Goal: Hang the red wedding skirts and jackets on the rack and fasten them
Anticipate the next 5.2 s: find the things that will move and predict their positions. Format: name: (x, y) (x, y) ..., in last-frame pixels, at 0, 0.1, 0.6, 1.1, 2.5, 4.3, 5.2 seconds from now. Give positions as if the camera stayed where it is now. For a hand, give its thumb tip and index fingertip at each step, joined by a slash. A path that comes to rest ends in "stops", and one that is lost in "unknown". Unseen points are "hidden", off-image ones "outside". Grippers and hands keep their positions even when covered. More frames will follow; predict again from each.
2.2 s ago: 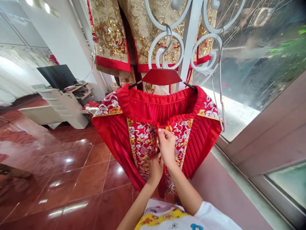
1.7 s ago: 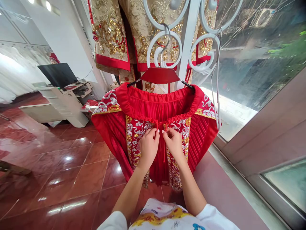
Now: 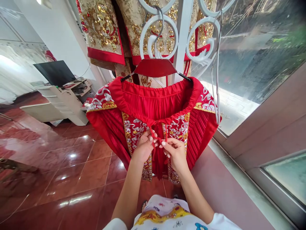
red embroidered pleated skirt with drawstring: (154, 129) (154, 129) (154, 129) (154, 129) (154, 128) (151, 130) (152, 137)
left hand: (154, 137)/(153, 133) (151, 136)/(152, 133) (154, 138)/(151, 135) (139, 132)/(137, 128) (108, 140)/(95, 136) unknown
right hand: (162, 142)/(162, 143) (162, 143)/(162, 144) (161, 142)/(162, 145) (162, 142)/(164, 146) (163, 138)/(166, 145) (166, 113)/(172, 122) (174, 117)/(170, 119)

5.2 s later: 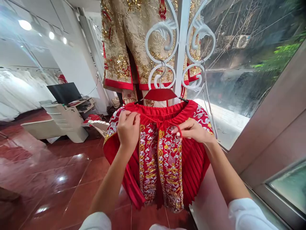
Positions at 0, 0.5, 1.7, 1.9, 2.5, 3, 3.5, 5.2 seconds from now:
left hand: (139, 116)/(140, 116) (163, 121)/(162, 122) (154, 122)/(150, 124) (155, 124)/(151, 124) (152, 125)/(148, 125) (153, 123)/(147, 124) (149, 123)/(145, 124) (135, 109)/(132, 102)
right hand: (176, 133)/(173, 136) (165, 121)/(159, 116) (176, 122)/(180, 122) (174, 124)/(176, 122) (179, 124)/(181, 121) (185, 118)/(187, 118) (185, 117)/(188, 117) (190, 109)/(192, 100)

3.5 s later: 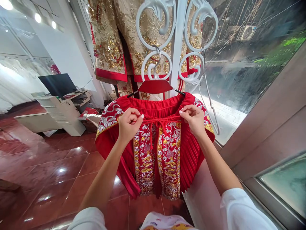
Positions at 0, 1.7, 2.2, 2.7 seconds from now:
left hand: (142, 116)/(137, 118) (127, 102)/(124, 94) (139, 145)/(142, 142) unknown
right hand: (180, 111)/(183, 111) (186, 103)/(189, 93) unknown

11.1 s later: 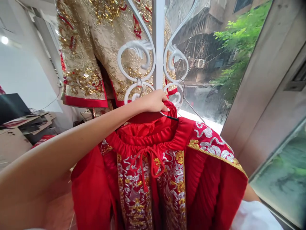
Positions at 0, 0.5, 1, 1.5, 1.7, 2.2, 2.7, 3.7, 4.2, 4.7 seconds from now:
red embroidered wedding jacket: (91, 185) (157, 123) (202, 123) (202, 160) (204, 162) (205, 171) (209, 172) (193, 159) (191, 150) (91, 182)
left hand: (167, 110)/(162, 110) (184, 105)/(178, 108) (205, 119)/(214, 119) (189, 136)/(191, 135) (189, 139)/(191, 136) (211, 132)/(203, 126) (203, 126)/(197, 129) (194, 137)/(186, 132) (169, 156)/(166, 137) (73, 100)/(84, 106)

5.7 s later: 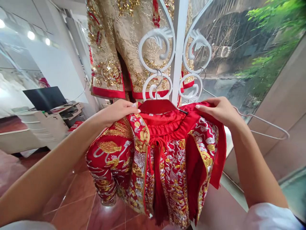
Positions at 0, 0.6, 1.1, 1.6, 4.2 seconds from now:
red embroidered wedding jacket: (131, 153) (136, 155) (147, 156) (152, 158) (188, 145)
left hand: (140, 112)/(137, 119) (143, 95)/(137, 104) unknown

